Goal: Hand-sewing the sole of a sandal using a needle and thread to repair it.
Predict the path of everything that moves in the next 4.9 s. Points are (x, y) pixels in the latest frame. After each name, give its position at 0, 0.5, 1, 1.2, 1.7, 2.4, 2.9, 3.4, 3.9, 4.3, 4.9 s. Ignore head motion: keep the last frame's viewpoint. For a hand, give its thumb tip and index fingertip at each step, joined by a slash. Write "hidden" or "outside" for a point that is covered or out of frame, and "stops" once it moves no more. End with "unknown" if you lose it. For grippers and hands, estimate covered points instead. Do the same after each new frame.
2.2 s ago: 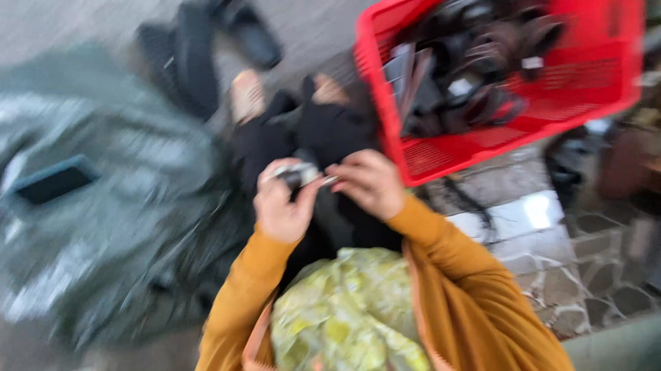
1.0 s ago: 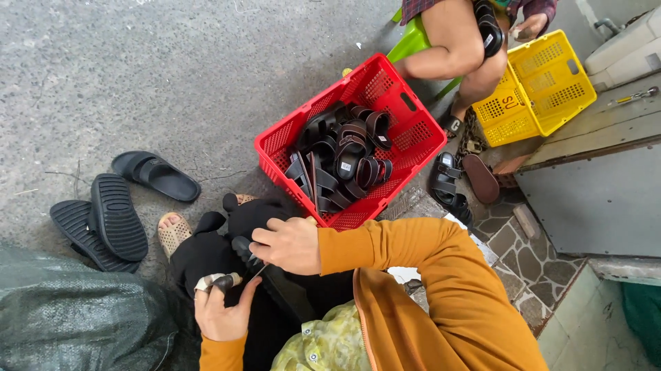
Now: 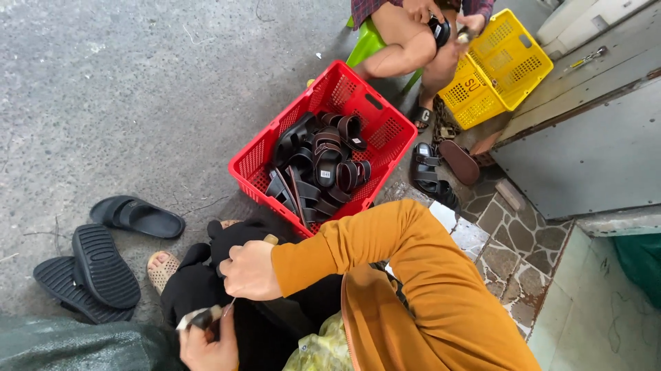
black two-strap sandal with metal badge: (274, 307) (262, 299) (256, 299) (245, 255) (314, 218) (309, 228) (271, 244) (261, 263) (260, 268) (300, 188) (317, 180)
red thread snips: hidden (266, 287) (263, 291) (287, 238) hidden hidden (311, 221) (282, 255) (277, 263) (334, 195) (325, 200)
wooden-handled sewing awl: (270, 241) (286, 285) (284, 295) hidden hidden hidden (321, 242) (294, 269) (289, 275) (341, 211) (343, 206)
left hand: (229, 307)/(213, 312) (161, 352)/(143, 361) (195, 348)/(186, 353) (214, 337)/(205, 339) (324, 313)/(298, 290) (332, 302)/(309, 281) (281, 311)/(238, 285) (253, 319)/(263, 292) (250, 310)/(274, 292) (269, 309)/(268, 291) (255, 309)/(249, 299)
right hand: (244, 284)/(244, 283) (269, 309)/(266, 282) (267, 313)/(260, 275) (279, 269)/(276, 229) (314, 222)/(279, 209) (308, 215)/(285, 216) (294, 253)/(289, 217) (265, 287)/(257, 249) (260, 293)/(251, 256) (305, 211)/(315, 178) (328, 206)/(324, 193)

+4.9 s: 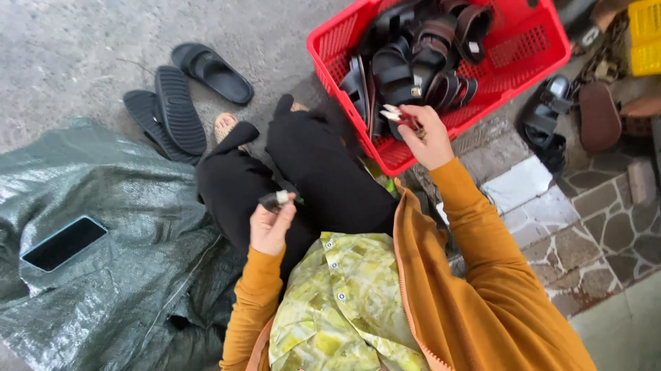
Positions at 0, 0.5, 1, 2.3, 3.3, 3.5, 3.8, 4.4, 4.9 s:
black slide sandal with ridged sole: (213, 72) (213, 72) (213, 72) (211, 58) (302, 176) (298, 185) (314, 187) stops
wooden-handled sewing awl: (419, 132) hidden hidden (210, 66) (337, 194) (345, 229) (351, 227) (353, 237) (343, 250)
left hand: (291, 206)/(288, 195) (248, 190)/(246, 183) (241, 183)/(235, 175) (196, 159)/(201, 151) (331, 257)/(300, 214) (331, 256)/(288, 228) (355, 253)/(318, 231) (347, 258)/(304, 224) (346, 259)/(302, 220)
right hand: (401, 126)/(403, 107) (399, 178)/(388, 169) (400, 168)/(393, 150) (189, 51)/(193, 48) (317, 211)/(319, 200) (327, 231)/(321, 215) (335, 234)/(326, 208) (366, 242)/(349, 233) (353, 250)/(331, 248)

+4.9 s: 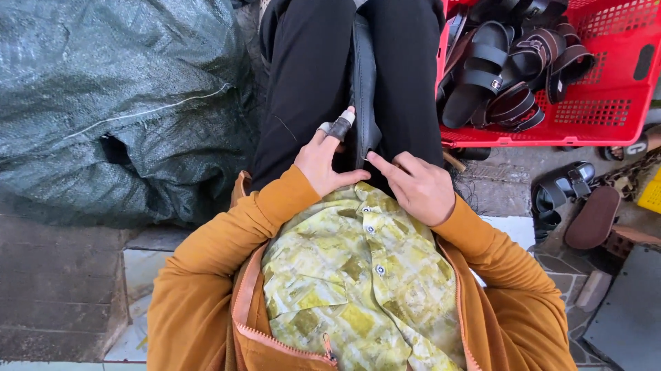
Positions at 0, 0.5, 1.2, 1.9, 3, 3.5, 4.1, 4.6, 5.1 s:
wooden-handled sewing awl: (380, 166) (384, 171) (379, 186) (405, 178) hidden (636, 158) (394, 186) (374, 172) (391, 172)
length of black sewing thread: (285, 133) (285, 133) (288, 165) (376, 169) hidden (402, 163) (301, 166) hidden hidden
left hand: (372, 179)/(350, 110) (373, 182)/(360, 115) (358, 202)/(354, 142) (363, 218)/(377, 212) (228, 126)/(215, 140) (248, 201)/(255, 177) outside (355, 183)/(342, 136) (356, 181)/(348, 139)
right hand: (389, 174)/(369, 156) (387, 172)/(369, 155) (360, 191)/(359, 170) (385, 163)/(379, 161) outside (633, 167)/(656, 146) (377, 180)/(376, 176) (386, 178)/(365, 162) (390, 179)/(365, 163)

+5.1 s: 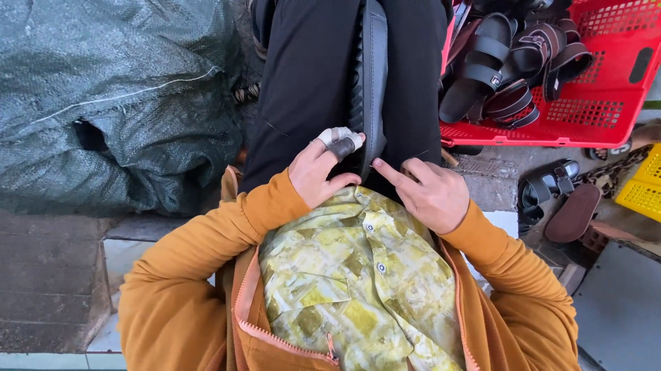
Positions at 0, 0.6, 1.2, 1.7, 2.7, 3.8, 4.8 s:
wooden-handled sewing awl: (403, 173) (380, 175) (401, 180) (420, 185) (427, 205) hidden (383, 168)
length of black sewing thread: hidden (338, 167) (404, 174) (298, 150) (323, 154) (365, 81) (298, 96)
left hand: (365, 181)/(359, 137) (355, 186)/(339, 178) (377, 177)/(383, 167) (393, 190)/(384, 184) (399, 206)/(398, 210) outside (371, 174)/(365, 129)
right hand: (401, 181)/(376, 163) (373, 180)/(379, 170) (448, 197)/(418, 175) (391, 192)/(394, 170) (399, 205)/(397, 201) (396, 180)/(383, 169) (382, 170)/(375, 155)

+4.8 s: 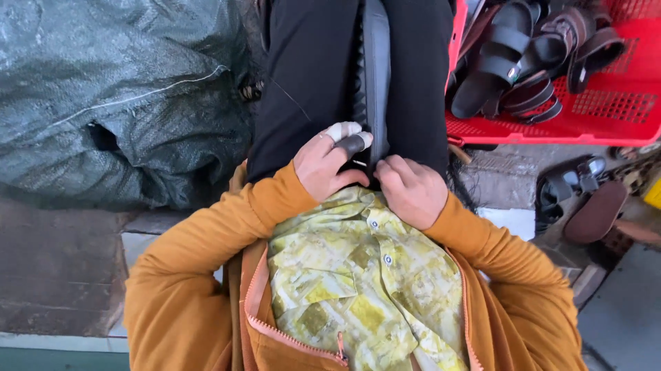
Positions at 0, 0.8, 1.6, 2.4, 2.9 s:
wooden-handled sewing awl: (384, 177) (385, 171) hidden (402, 166) (381, 165)
length of black sewing thread: (296, 105) (280, 145) (420, 166) (348, 140) hidden
left hand: (371, 183)/(365, 139) (363, 178)/(356, 151) (367, 195)/(359, 172) (337, 108)/(333, 71) (373, 178)/(362, 140)

